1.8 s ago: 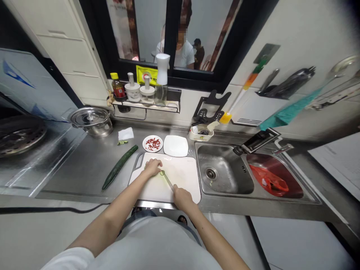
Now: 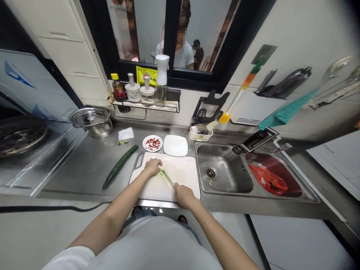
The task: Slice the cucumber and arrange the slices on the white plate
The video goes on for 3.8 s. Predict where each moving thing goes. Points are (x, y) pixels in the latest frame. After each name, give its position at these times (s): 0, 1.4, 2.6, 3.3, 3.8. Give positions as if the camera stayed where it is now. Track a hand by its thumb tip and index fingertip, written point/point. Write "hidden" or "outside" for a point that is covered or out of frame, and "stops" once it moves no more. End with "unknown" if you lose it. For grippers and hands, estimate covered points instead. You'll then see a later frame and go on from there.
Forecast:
kitchen knife with black handle: (170, 181) (178, 185) hidden (193, 173) (193, 171)
thin cucumber slice: (161, 173) (161, 173) (146, 175) (145, 177) (144, 179)
left hand: (161, 169)/(161, 165) (160, 172)/(160, 171) (145, 176)/(146, 174) (158, 164)/(159, 160) (163, 155)/(162, 154)

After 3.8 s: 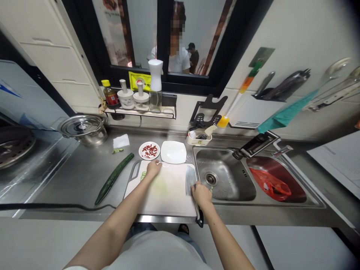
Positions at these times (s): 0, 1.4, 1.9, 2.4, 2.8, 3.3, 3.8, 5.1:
white square plate: (173, 152) (174, 156) (168, 177) (165, 183) stops
thin cucumber slice: (142, 178) (142, 178) (142, 178) (142, 178) (142, 178) (142, 178) (142, 178) (159, 192)
left hand: (160, 163)/(159, 162) (163, 163)/(162, 166) (155, 185)/(152, 189) (153, 194)/(149, 197) (152, 196)/(148, 198) (147, 197)/(145, 199) (138, 194)/(135, 192) (160, 190)/(157, 188)
right hand: (193, 185)/(196, 187) (187, 163)/(188, 165) (182, 185)/(185, 187) (179, 194)/(182, 196) (178, 196)/(180, 198) (180, 196)/(180, 197) (181, 195)/(181, 193) (165, 188)/(164, 185)

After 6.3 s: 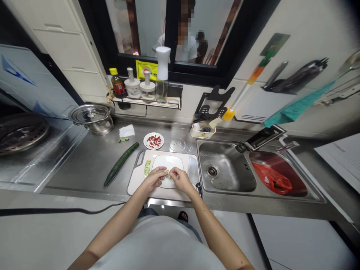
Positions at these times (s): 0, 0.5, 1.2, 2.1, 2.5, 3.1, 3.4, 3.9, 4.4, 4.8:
thin cucumber slice: (168, 175) (168, 171) (167, 164) (168, 161) stops
left hand: (168, 172)/(167, 168) (168, 169)/(166, 162) (165, 164)/(166, 160) (167, 161)/(167, 160) stops
right hand: (171, 173)/(170, 175) (171, 169)/(169, 171) (171, 166)/(171, 165) stops

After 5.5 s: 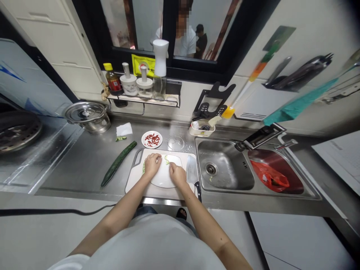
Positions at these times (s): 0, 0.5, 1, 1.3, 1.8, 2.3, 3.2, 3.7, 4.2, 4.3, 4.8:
thin cucumber slice: (143, 171) (143, 171) (143, 171) (145, 174) (147, 170) (159, 168) (163, 167) (163, 166) (165, 163) (166, 162) (166, 158)
left hand: (160, 158)/(161, 158) (141, 171)/(141, 170) (143, 175)/(141, 174) (143, 175)/(142, 175) (148, 170)/(145, 171) (158, 168)/(156, 169) (161, 165)/(162, 161) (163, 165)/(161, 158) (164, 163)/(161, 159) (165, 162)/(162, 159) (163, 159)/(163, 157)
right hand: (171, 166)/(170, 164) (172, 174)/(170, 172) (171, 177)/(170, 174) (172, 178)/(170, 175) (171, 174)/(168, 173) (161, 166)/(159, 164) (166, 165)/(165, 167) (167, 166)/(165, 168) (168, 162)/(168, 164) (170, 161)/(169, 162) (171, 157)/(169, 158)

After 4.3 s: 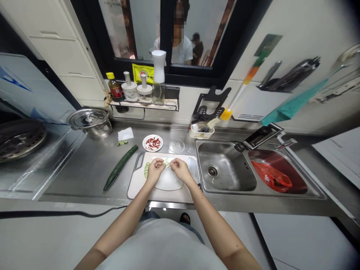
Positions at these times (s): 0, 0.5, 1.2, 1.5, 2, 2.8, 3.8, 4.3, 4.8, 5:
right hand: (171, 163)/(170, 164) (172, 159)/(170, 161) (171, 160)/(170, 161) (171, 160)/(170, 161) (171, 161)/(171, 161) (172, 162)/(171, 162) (172, 162)/(172, 162) (172, 162)/(172, 163) (176, 166)/(175, 167) (178, 169)/(176, 170)

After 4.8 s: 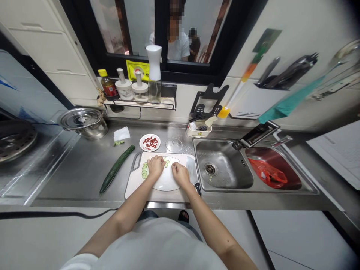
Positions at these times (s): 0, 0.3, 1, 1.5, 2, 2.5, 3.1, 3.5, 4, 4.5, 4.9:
thin cucumber slice: (145, 175) (145, 175) (145, 175) (145, 175) (144, 175) (145, 174) (157, 173) (160, 171) (166, 171) (170, 170) (172, 170)
left hand: (164, 161)/(162, 162) (164, 161)/(162, 163) (141, 168)/(141, 168) (140, 175)/(140, 176) (144, 175)/(142, 176) (146, 172)/(144, 172) (156, 170)/(155, 167) (160, 171)/(158, 168) (165, 167)/(166, 176) (170, 168)/(168, 173) (173, 169)/(171, 171)
right hand: (174, 166)/(172, 166) (176, 169)/(174, 169) (177, 172)/(174, 174) (175, 176)/(172, 178) (175, 178)/(173, 180) (175, 178)/(172, 180) (167, 172)/(166, 171) (162, 171)/(161, 172) (169, 170)/(166, 172) (172, 171)/(170, 172) (176, 169)/(174, 172)

